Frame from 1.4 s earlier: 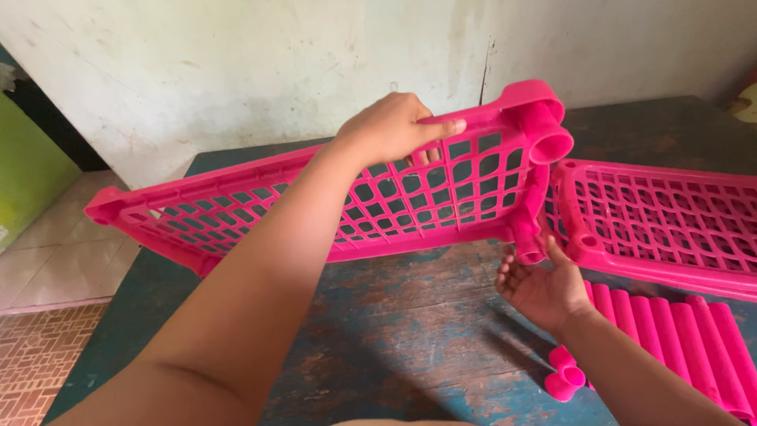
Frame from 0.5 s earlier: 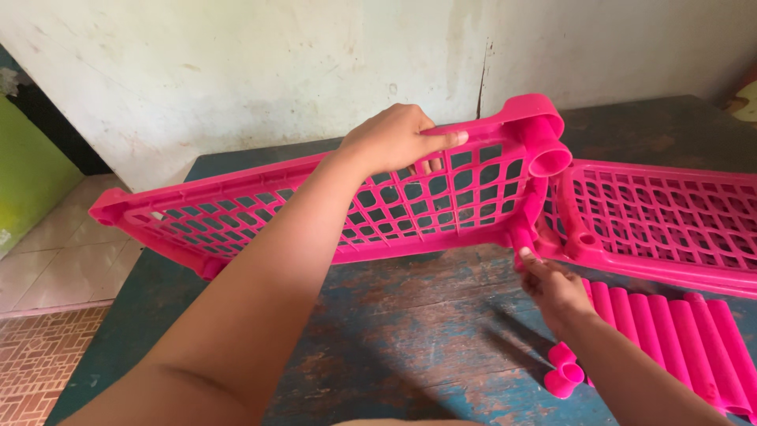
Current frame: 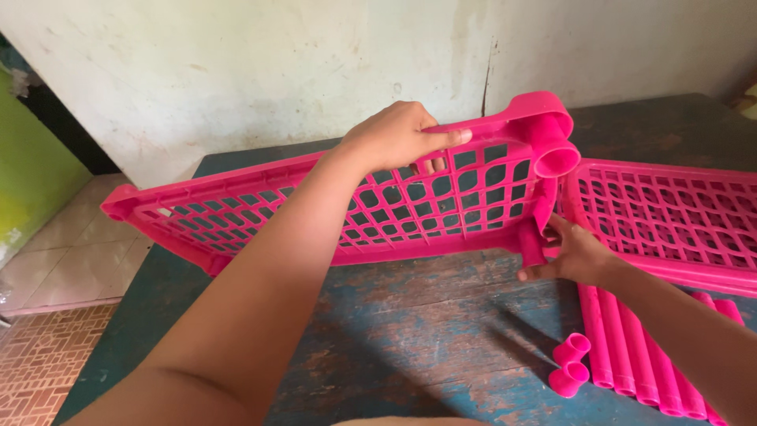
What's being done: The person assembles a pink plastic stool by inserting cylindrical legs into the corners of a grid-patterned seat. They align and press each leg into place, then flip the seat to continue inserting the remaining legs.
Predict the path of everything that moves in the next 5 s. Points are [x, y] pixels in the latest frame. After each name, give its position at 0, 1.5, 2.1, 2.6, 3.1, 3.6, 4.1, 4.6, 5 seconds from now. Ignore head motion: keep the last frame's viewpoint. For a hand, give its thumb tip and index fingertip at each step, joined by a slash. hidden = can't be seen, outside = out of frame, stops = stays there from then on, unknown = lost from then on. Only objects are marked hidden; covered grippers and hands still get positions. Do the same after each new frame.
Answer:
pink grid seat panel: [364, 207] [356, 228] [351, 231] [330, 231] [336, 232] [336, 230] [307, 235] [274, 235] [265, 240]
short pink leg: [531, 247] [524, 275] stops
short pink leg: [571, 349] [571, 349] [536, 287] [497, 259] [495, 261] [414, 245] [254, 275] [258, 277] [247, 259]
left hand: [471, 138]/[435, 166] [502, 187]/[465, 205] [518, 191]/[477, 206] [516, 194]/[509, 170] [313, 163]/[307, 160] [256, 204]/[268, 178] [270, 216]/[272, 178] [173, 209]/[175, 198] [148, 214]/[155, 202]
right hand: [520, 279]/[532, 223] [563, 334]/[582, 324] [552, 284]/[559, 259] [512, 247]/[528, 171] [514, 249]/[536, 175] [437, 232]/[468, 164] [290, 264]/[323, 186] [293, 266]/[318, 187] [289, 247]/[316, 201]

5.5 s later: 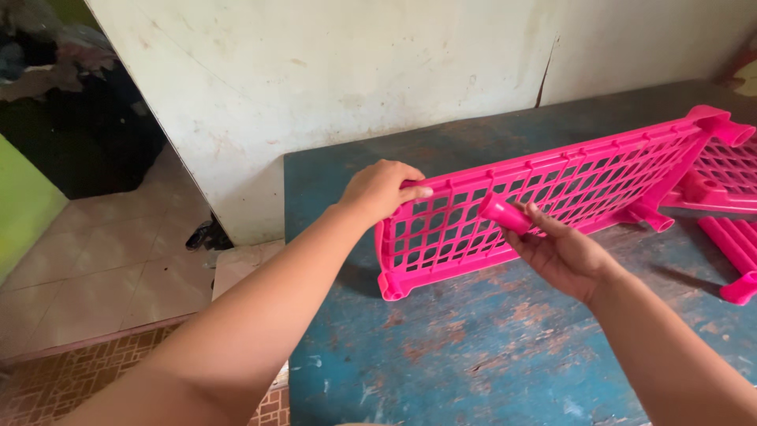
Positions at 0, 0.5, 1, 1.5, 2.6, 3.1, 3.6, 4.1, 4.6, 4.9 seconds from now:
pink grid seat panel: [546, 199] [511, 208] [498, 205] [495, 198] [492, 196] [493, 196] [493, 204] [516, 189] [526, 190] [523, 190]
short pink leg: [505, 214] [439, 270] [416, 309] [397, 311] [398, 307] [395, 305] [401, 305] [406, 296] stops
left hand: [434, 192]/[424, 186] [423, 188]/[414, 200] [423, 193]/[413, 206] [423, 189]/[413, 200] [421, 186]/[413, 198] [422, 185]/[413, 198] [436, 192]/[426, 182] [390, 189]/[409, 198] [404, 195]/[417, 201] [406, 190]/[419, 200]
right hand: [537, 204]/[512, 207] [459, 262]/[450, 264] [412, 313]/[416, 316] [392, 318]/[405, 322] [388, 318]/[411, 310] [395, 306]/[396, 314] [393, 316]/[408, 309] [400, 304]/[412, 302] [410, 290]/[405, 307] [404, 298]/[410, 300]

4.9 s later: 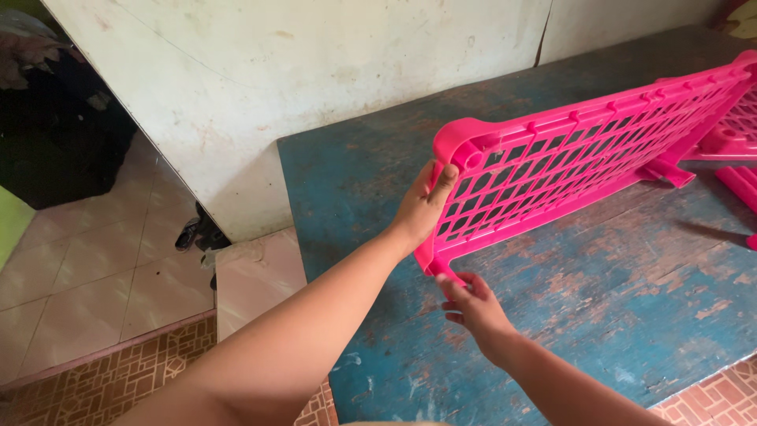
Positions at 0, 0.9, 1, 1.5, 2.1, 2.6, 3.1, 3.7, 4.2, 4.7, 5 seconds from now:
pink grid seat panel: [583, 154] [586, 153] [587, 150] [589, 149] [584, 150] [588, 148] [594, 145] [595, 147] [591, 148] [601, 152] [603, 145]
short pink leg: [447, 275] [453, 276] [451, 275] [461, 279] [458, 280] [459, 279] [462, 273] [463, 280] [455, 271] [454, 274] [455, 264]
left hand: [452, 167]/[458, 177] [457, 165]/[465, 170] [456, 165]/[464, 171] [457, 147]/[470, 150] [463, 153]/[475, 157] [488, 255]/[458, 184] [480, 293]/[444, 214] [473, 254]/[455, 217] [453, 238]/[442, 211] [453, 235]/[446, 206] [455, 229]/[448, 200]
right hand: [446, 281]/[450, 281] [445, 281]/[447, 287] [449, 276]/[449, 287] [495, 251]/[443, 259] [495, 250]/[449, 251] [486, 249]/[442, 248] [492, 240]/[443, 240] [487, 254]/[456, 251] [455, 272]/[459, 271] [454, 267]/[453, 270] [448, 276]/[467, 281]

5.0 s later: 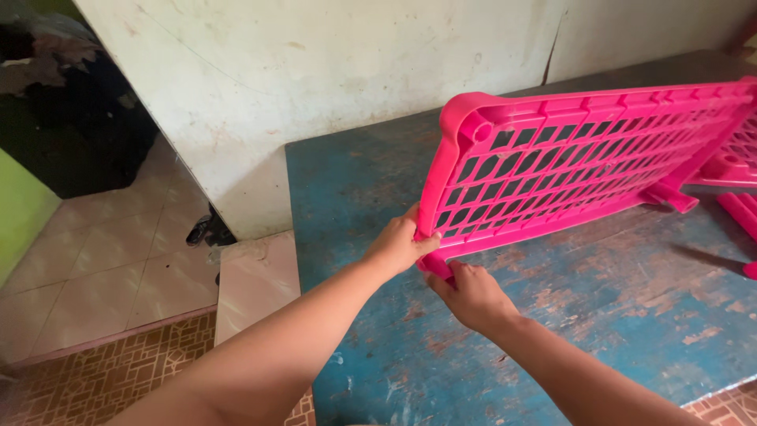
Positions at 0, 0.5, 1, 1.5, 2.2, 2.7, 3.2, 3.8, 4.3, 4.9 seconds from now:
right hand: [430, 279]/[450, 286] [438, 274]/[444, 292] [443, 264]/[438, 290] [440, 264]/[445, 293] [443, 271]/[443, 292] [439, 265]/[434, 283] [434, 271]/[434, 281] [432, 270]/[432, 281] [440, 266]/[430, 279] [439, 271]/[431, 290]

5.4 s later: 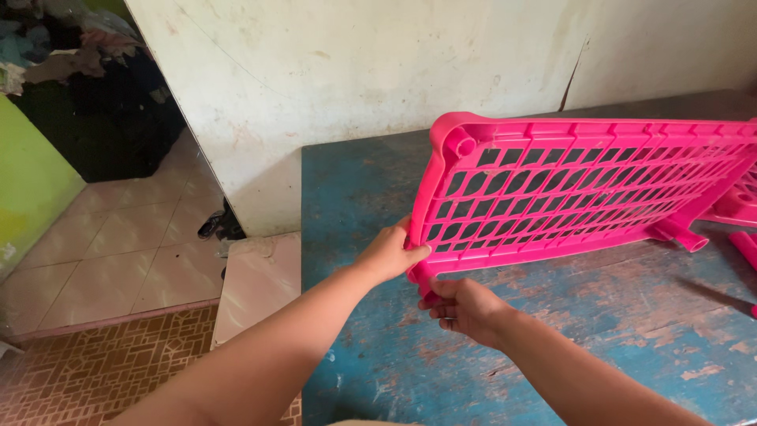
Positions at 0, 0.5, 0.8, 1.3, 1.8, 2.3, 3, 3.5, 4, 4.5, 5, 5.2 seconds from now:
pink grid seat panel: [582, 189] [577, 198] [558, 206] [538, 217] [579, 216] [609, 212] [615, 220] [616, 217] [632, 212] [636, 211] [630, 216] [630, 215]
short pink leg: [428, 291] [417, 310] stops
short pink leg: [753, 311] [753, 311] [753, 311] [753, 311] [753, 311] [753, 311] [753, 311] [753, 311] [753, 311] outside outside outside
left hand: [432, 249]/[428, 216] [433, 225]/[420, 205] [417, 242]/[408, 218] [409, 259]/[405, 235] [500, 194]/[495, 163] [538, 200]/[511, 158] [663, 209]/[641, 155] outside/[749, 135] [748, 202]/outside [742, 202]/outside stops
right hand: [434, 281]/[426, 294] [440, 282]/[433, 286] [511, 217]/[529, 196] [548, 211]/[556, 166] [577, 213]/[566, 166] [653, 207]/[659, 146] [733, 205]/outside outside/[756, 147] outside outside outside outside

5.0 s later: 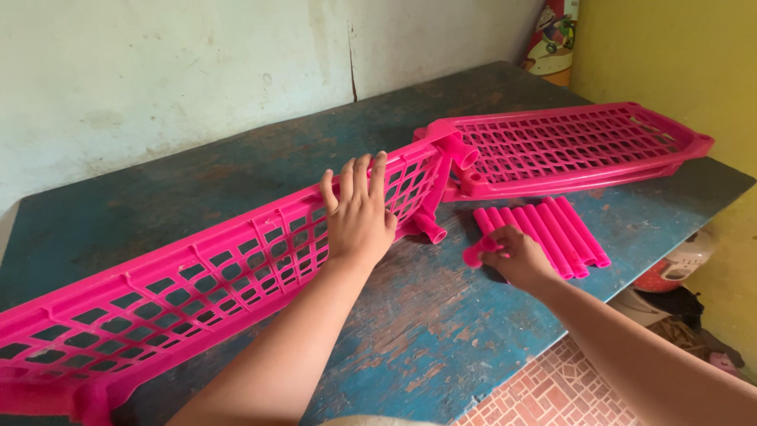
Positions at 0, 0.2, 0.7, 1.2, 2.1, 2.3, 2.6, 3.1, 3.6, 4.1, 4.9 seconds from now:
pink grid seat panel: [274, 253] [273, 253] [260, 267] [247, 262] [210, 276] [210, 287] [179, 297] [130, 321] [125, 322] [87, 334] [69, 345]
short pink leg: [480, 251] [463, 220] [386, 218] [358, 221] [265, 267] [259, 269] [163, 317] [134, 338] [118, 354] [29, 363] outside
left hand: [386, 212]/[379, 154] [387, 212]/[376, 151] [371, 213]/[361, 142] [245, 253]/[216, 208] [132, 268]/[134, 260] [76, 287]/[95, 279] [61, 286]/[84, 278] outside outside outside outside/[3, 321]
right hand: [481, 257]/[491, 238] [470, 217]/[476, 199] [382, 213]/[373, 169] [358, 212]/[357, 175] [253, 257]/[248, 202] [249, 257]/[247, 203] [151, 310]/[160, 250] [122, 317]/[146, 254] [107, 337]/[139, 261] [16, 372]/[71, 342] outside

